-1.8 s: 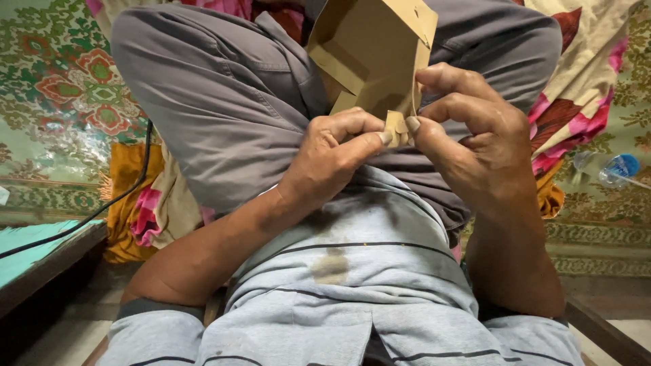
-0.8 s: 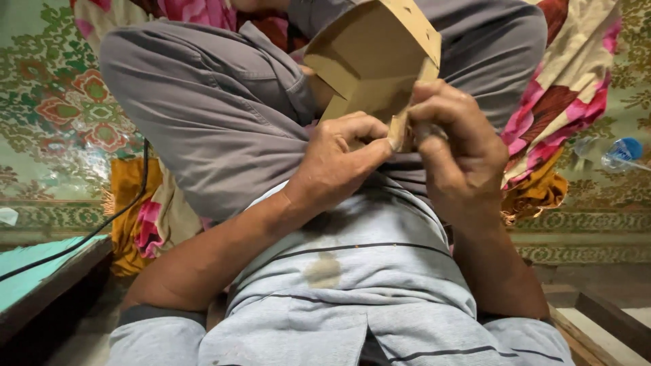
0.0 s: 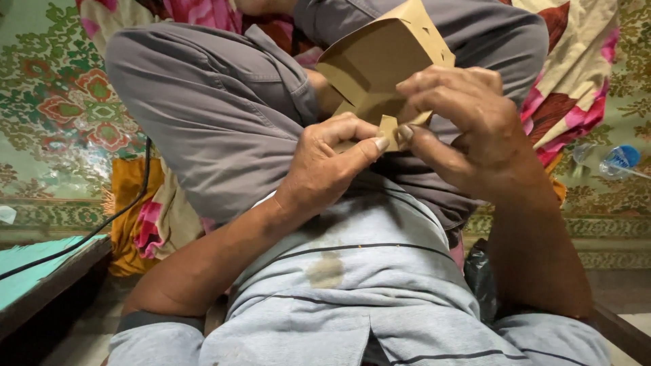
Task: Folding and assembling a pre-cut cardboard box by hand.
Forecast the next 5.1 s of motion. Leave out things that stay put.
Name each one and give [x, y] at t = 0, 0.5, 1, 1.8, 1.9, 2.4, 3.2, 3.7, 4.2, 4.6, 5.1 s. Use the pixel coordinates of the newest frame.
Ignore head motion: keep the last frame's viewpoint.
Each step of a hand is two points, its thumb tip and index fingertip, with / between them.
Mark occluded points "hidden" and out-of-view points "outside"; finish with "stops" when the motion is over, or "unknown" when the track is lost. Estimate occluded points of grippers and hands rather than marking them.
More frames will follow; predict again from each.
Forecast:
partly folded brown cardboard box: [382, 69] [385, 72] [390, 76] [390, 78] [390, 75] [392, 77] [381, 68] [369, 59] [366, 60] stops
left hand: [384, 141]/[384, 148] [379, 142]/[379, 145] [387, 142]/[385, 146] [384, 137]/[383, 141] [385, 137]/[384, 140] [385, 139]/[385, 143] [384, 130]/[381, 136] [377, 124]/[375, 130] [372, 128]/[374, 132] [364, 144]/[375, 134] [367, 136]/[382, 134]
right hand: [407, 129]/[410, 120] [406, 141]/[383, 114] [402, 136]/[384, 121] [457, 104]/[444, 93] [444, 117]/[427, 101] [410, 119]/[430, 130] [421, 123]/[419, 105] [415, 120]/[410, 96] [393, 124]/[389, 99] [388, 128]/[384, 104] [392, 129]/[386, 106]

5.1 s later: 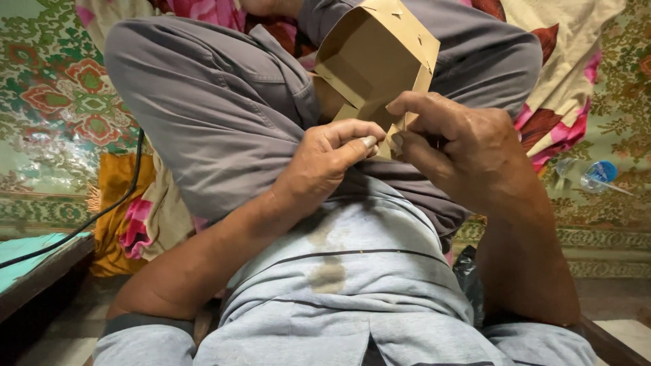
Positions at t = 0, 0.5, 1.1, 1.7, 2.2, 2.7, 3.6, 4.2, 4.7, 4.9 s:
partly folded brown cardboard box: [377, 71] [378, 73] [379, 68] [384, 49] [396, 56] [403, 53] [414, 80] [423, 67] [419, 55] [409, 62]
left hand: [375, 142]/[388, 140] [381, 152]/[402, 153] [387, 145]/[400, 148] [409, 115]/[424, 114] [433, 125]/[434, 118] [433, 124]/[440, 129] [425, 157]/[420, 167] [428, 131]/[442, 136] [446, 98]/[461, 99] [442, 93]/[455, 96]
right hand: [400, 136]/[398, 113] [400, 143]/[396, 120] [408, 132]/[410, 108] [398, 127]/[448, 85] [448, 131]/[461, 107] [462, 131]/[468, 92] [450, 140]/[448, 138] [469, 108]/[475, 78] [444, 110]/[508, 71] [452, 120]/[490, 86]

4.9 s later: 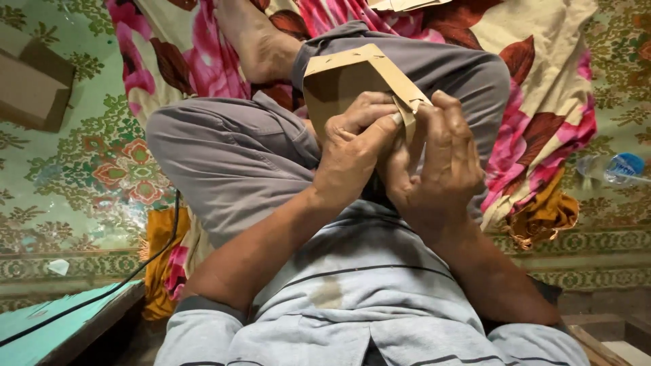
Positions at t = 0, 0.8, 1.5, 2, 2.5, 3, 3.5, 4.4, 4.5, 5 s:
partly folded brown cardboard box: [362, 100] [358, 119] [356, 123] [359, 123] [363, 120] [344, 111] [340, 119] [337, 113] [336, 114] [329, 136]
left hand: [397, 118]/[408, 119] [407, 119]/[417, 115] [393, 104]/[398, 80] [379, 99]/[396, 90] [354, 81]/[360, 72] [318, 91]/[315, 76] [308, 106]/[308, 93] [319, 116]/[318, 111] [326, 122]/[321, 118] [324, 126]/[312, 115]
right hand: [409, 138]/[427, 107] [422, 121]/[431, 100] [419, 121]/[426, 93] [420, 124]/[423, 93] [362, 150]/[359, 141] [331, 87]/[324, 81] [314, 92]/[317, 103] [341, 110]/[337, 109] [344, 113]/[340, 110] [341, 130]/[334, 127]

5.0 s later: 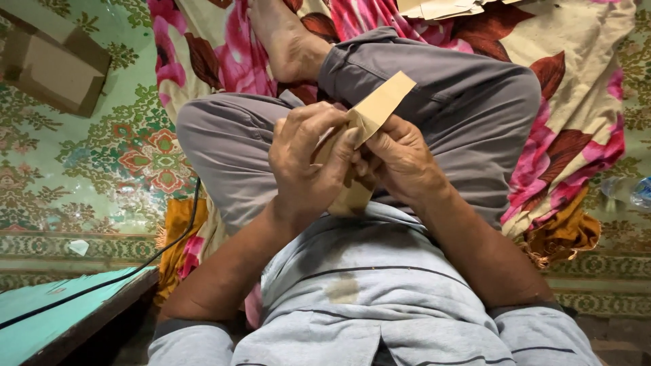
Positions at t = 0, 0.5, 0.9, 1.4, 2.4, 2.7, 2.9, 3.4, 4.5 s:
partly folded brown cardboard box: [358, 140] [355, 143] [367, 137] [389, 98] [377, 134] [378, 136] [378, 136] [378, 140] [400, 155]
left hand: [356, 129]/[346, 119] [359, 143]/[346, 122] [342, 128]/[341, 112] [321, 87]/[321, 63] [336, 94]/[338, 86] [335, 92]/[342, 91] [334, 94]/[351, 92] [347, 101]/[352, 98] [372, 124]/[374, 104]
right hand: [368, 135]/[361, 131] [352, 138]/[349, 136] [344, 121]/[343, 125] [355, 88]/[368, 94] [419, 97]/[419, 87] [426, 97]/[421, 95] [428, 95]/[422, 92] [425, 91]/[422, 92] [429, 163]/[439, 157]

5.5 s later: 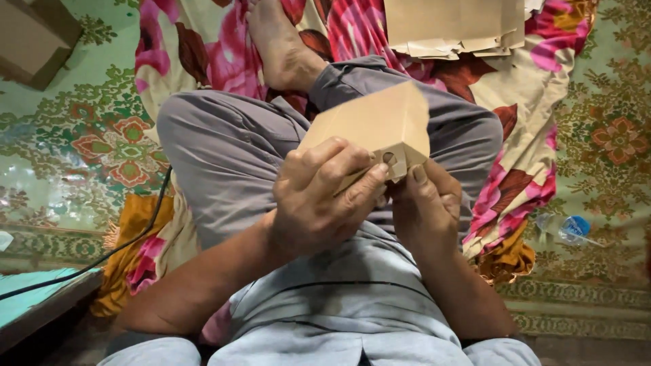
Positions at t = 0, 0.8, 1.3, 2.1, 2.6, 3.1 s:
partly folded brown cardboard box: [368, 140] [356, 158] [356, 154] [358, 155] [353, 149] [362, 140]
left hand: [379, 186]/[387, 169] [343, 153]/[346, 145] [363, 173]/[341, 150] [334, 153]/[335, 144] [365, 194]/[362, 188] [361, 154]/[363, 154]
right hand: [415, 172]/[391, 165] [377, 162]/[360, 151] [380, 155]/[368, 154] [373, 161]/[359, 156] [379, 152]/[369, 145] [375, 159]/[368, 149]

